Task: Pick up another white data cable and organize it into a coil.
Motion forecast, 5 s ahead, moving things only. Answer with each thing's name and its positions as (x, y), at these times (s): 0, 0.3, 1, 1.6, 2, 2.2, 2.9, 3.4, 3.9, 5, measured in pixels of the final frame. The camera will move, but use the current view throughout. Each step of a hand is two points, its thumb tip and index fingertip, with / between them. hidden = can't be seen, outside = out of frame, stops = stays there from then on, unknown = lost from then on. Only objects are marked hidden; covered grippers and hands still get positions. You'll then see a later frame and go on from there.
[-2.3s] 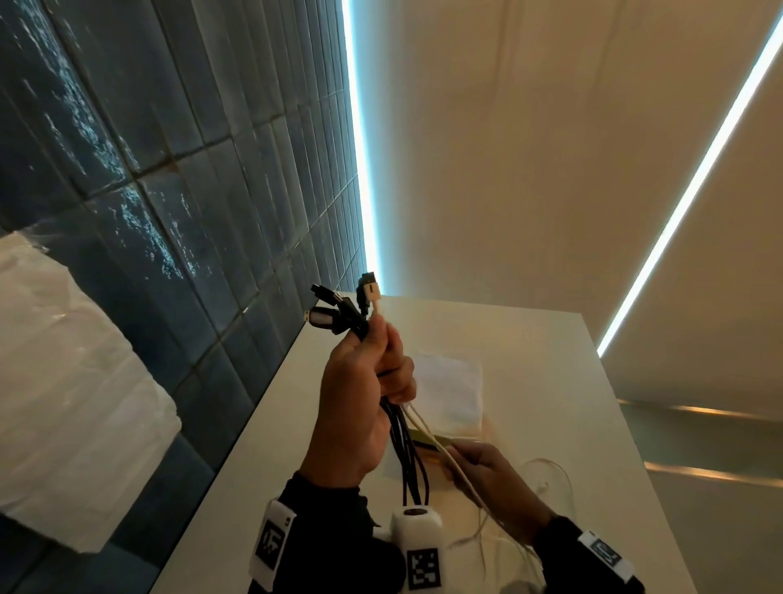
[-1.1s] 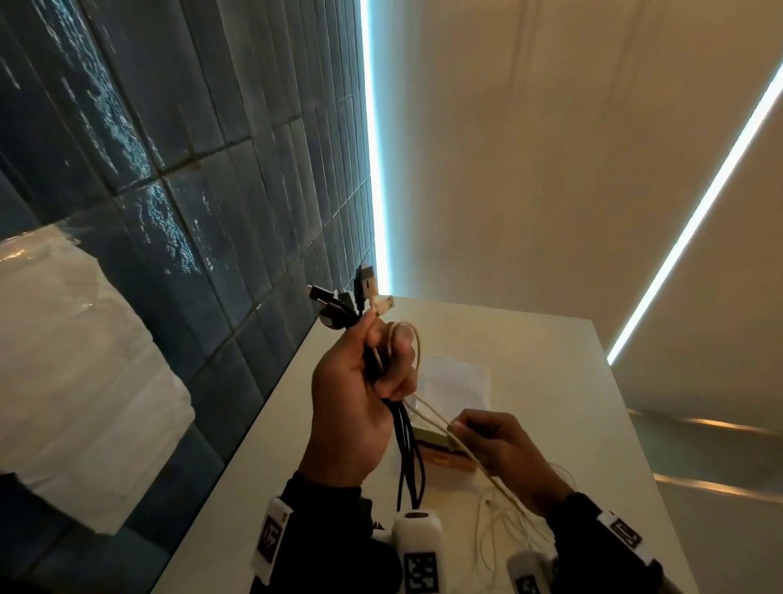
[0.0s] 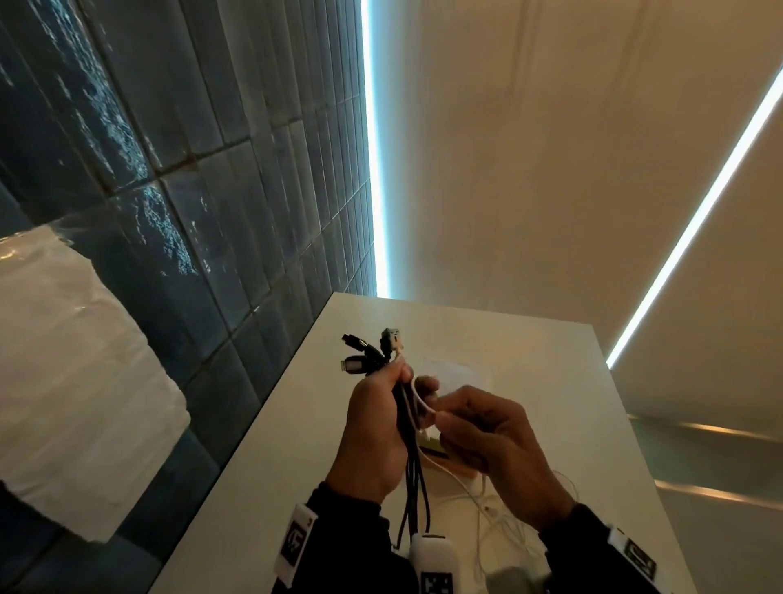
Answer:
bundle of black and white data cables: (407, 423) (397, 413) (390, 414) (417, 425) (417, 422) (394, 416) (399, 432) (372, 416) (359, 415) (373, 413)
left hand: (400, 359)/(410, 378) (382, 337)/(388, 359) (385, 344)/(389, 361) (417, 366)/(424, 386) (403, 341)/(407, 366) (371, 334)/(376, 360) (399, 361)/(416, 380) (347, 339)/(350, 362) (354, 340)/(356, 360) (360, 340)/(365, 356)
right hand: (438, 417)/(437, 426) (445, 447)/(441, 464) (495, 410)/(494, 424) (459, 393)/(457, 402) (449, 436)/(453, 458) (451, 462)/(456, 484) (438, 412)/(432, 423) (438, 474)/(439, 498) (488, 451)/(484, 465) (479, 447)/(479, 462)

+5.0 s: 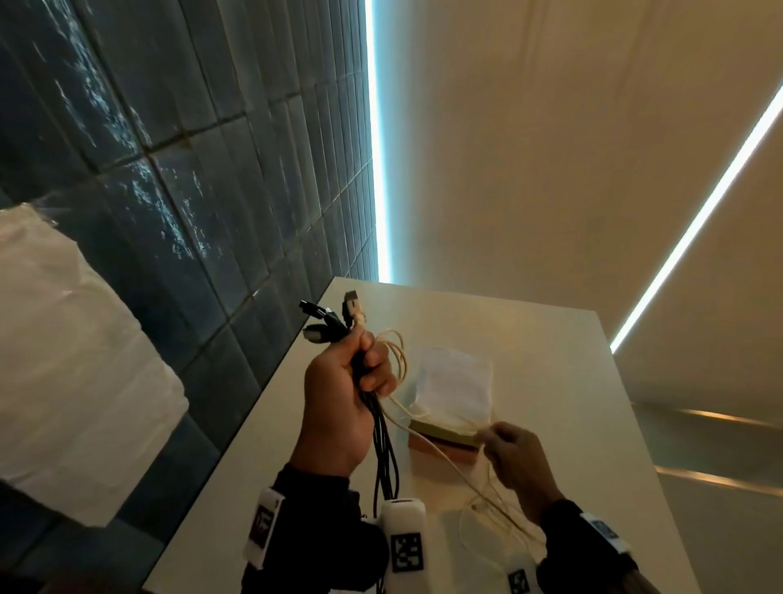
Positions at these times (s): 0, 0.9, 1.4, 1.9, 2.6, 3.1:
bundle of black and white data cables: (373, 402) (382, 401) (363, 391) (407, 395) (388, 373) (360, 369)
left hand: (360, 328)/(365, 345) (354, 324)/(362, 350) (343, 319)/(345, 336) (393, 334)/(407, 343) (363, 303)/(369, 320) (345, 292)/(353, 310)
right hand: (481, 436)/(481, 451) (459, 429)/(457, 448) (478, 426)/(478, 441) (444, 386)/(445, 395) (460, 416)/(482, 440) (486, 398)/(485, 413)

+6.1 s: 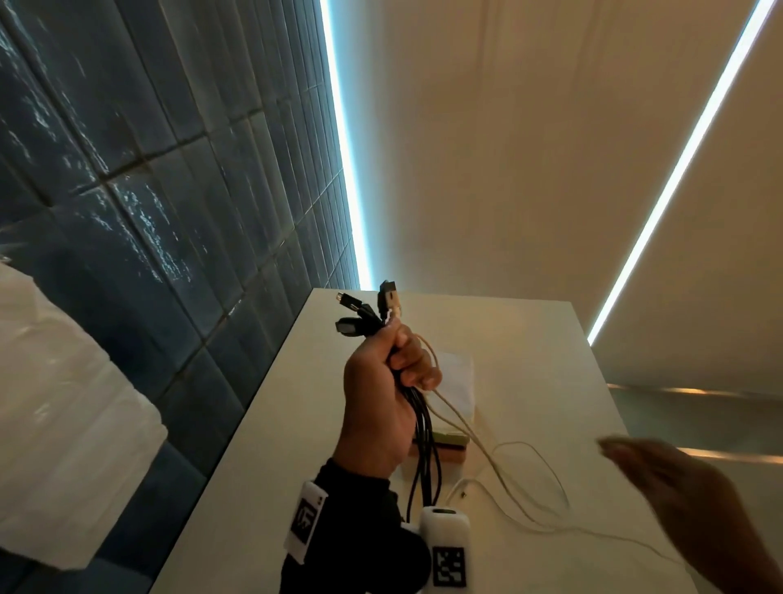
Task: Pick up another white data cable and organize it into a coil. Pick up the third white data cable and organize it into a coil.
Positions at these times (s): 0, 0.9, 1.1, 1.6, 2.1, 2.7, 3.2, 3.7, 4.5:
bundle of black and white data cables: hidden (370, 392) (418, 405) (389, 404) (384, 403) (428, 403) (338, 390) (349, 390) (375, 404)
white data cable: (520, 492) (520, 492) (520, 492) (520, 492) (520, 492) (520, 492) (520, 492) (506, 445) (462, 387)

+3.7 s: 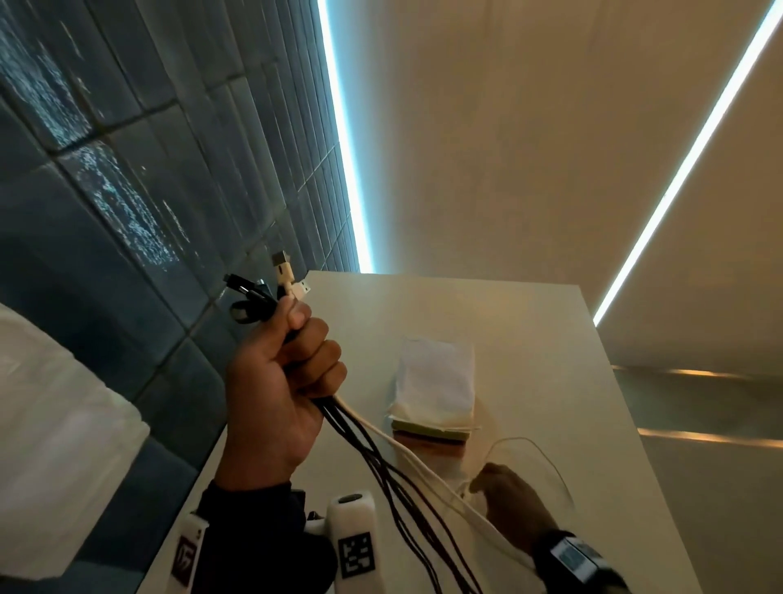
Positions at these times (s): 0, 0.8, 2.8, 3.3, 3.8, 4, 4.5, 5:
bundle of black and white data cables: (328, 404) (361, 412) (508, 365) (378, 290) (496, 404) (486, 376) (389, 363) (460, 448)
white data cable: (508, 478) (455, 465) hidden hidden hidden hidden hidden hidden
left hand: (286, 301)/(297, 330) (355, 324)/(359, 348) (503, 251)/(516, 294) (346, 176)/(346, 194) (469, 260)/(505, 311) (476, 274)/(500, 313) (372, 264)/(376, 289) (455, 355)/(485, 393)
right hand: (489, 493)/(469, 489) (482, 450)/(470, 435) (455, 444)/(457, 435) (702, 564)/(694, 576) (572, 469)/(540, 386) (499, 395)/(485, 445) (477, 498)/(493, 580) (625, 394)/(616, 435)

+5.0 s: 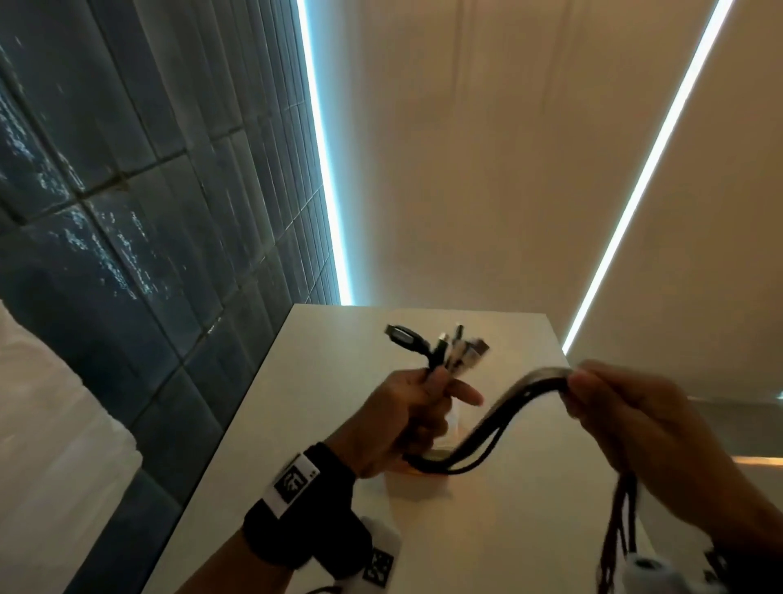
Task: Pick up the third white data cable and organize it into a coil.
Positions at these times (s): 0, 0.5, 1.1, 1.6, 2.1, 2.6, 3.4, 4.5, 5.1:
bundle of black and white data cables: (453, 441) (462, 432) (402, 392) (424, 391) (370, 379) (387, 371) (354, 399) (423, 411) (382, 381)
left hand: (444, 366)/(471, 398) (499, 431)/(507, 443) (395, 345)/(385, 401) (460, 367)/(467, 405) (379, 320)/(376, 366) (407, 319)/(391, 359) (387, 346)/(355, 380) (461, 366)/(445, 416) (400, 335)/(379, 381)
right hand: (575, 379)/(575, 418) (507, 338)/(514, 378) (514, 422)/(492, 436) (435, 456)/(410, 432) (467, 550)/(452, 531) (432, 441)/(431, 482) (513, 459)/(536, 490) (482, 346)/(482, 378) (474, 380)/(464, 368)

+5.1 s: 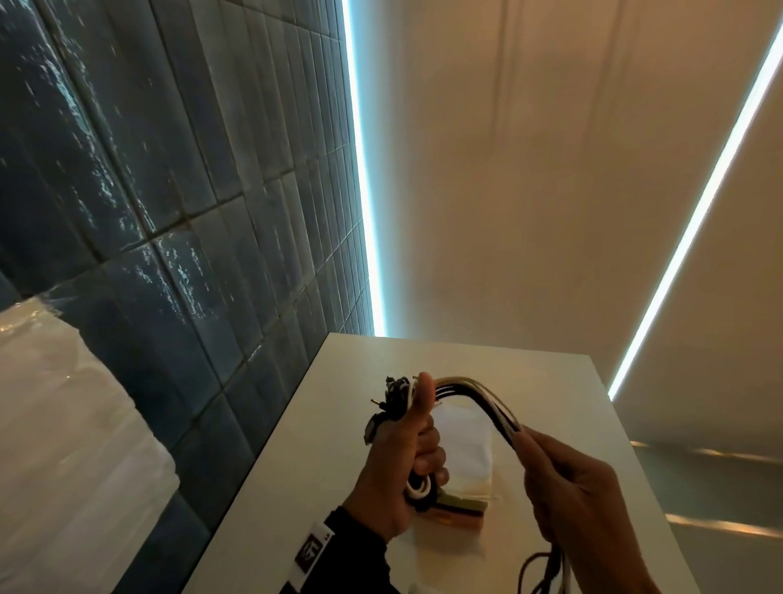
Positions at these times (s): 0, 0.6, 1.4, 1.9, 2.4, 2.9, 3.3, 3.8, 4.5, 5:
bundle of black and white data cables: (414, 429) (424, 408) (400, 398) (396, 445) (447, 479) (457, 461) (459, 486) (397, 457) (407, 427) (386, 424)
left hand: (433, 384)/(410, 428) (448, 380)/(449, 388) (407, 349)/(420, 371) (439, 412)/(435, 437) (491, 463)/(491, 453) (488, 475)/(493, 460) (510, 481)/(508, 482) (435, 421)/(428, 440) (451, 405)/(444, 428) (397, 372)/(388, 401)
right hand: (510, 435)/(499, 421) (430, 471)/(449, 466) (451, 470)/(438, 518) (522, 516)/(556, 548) (486, 439)/(500, 457) (475, 431)/(493, 454) (475, 412)/(476, 422) (535, 437)/(505, 467) (434, 478)/(414, 449) (486, 526)/(459, 546)

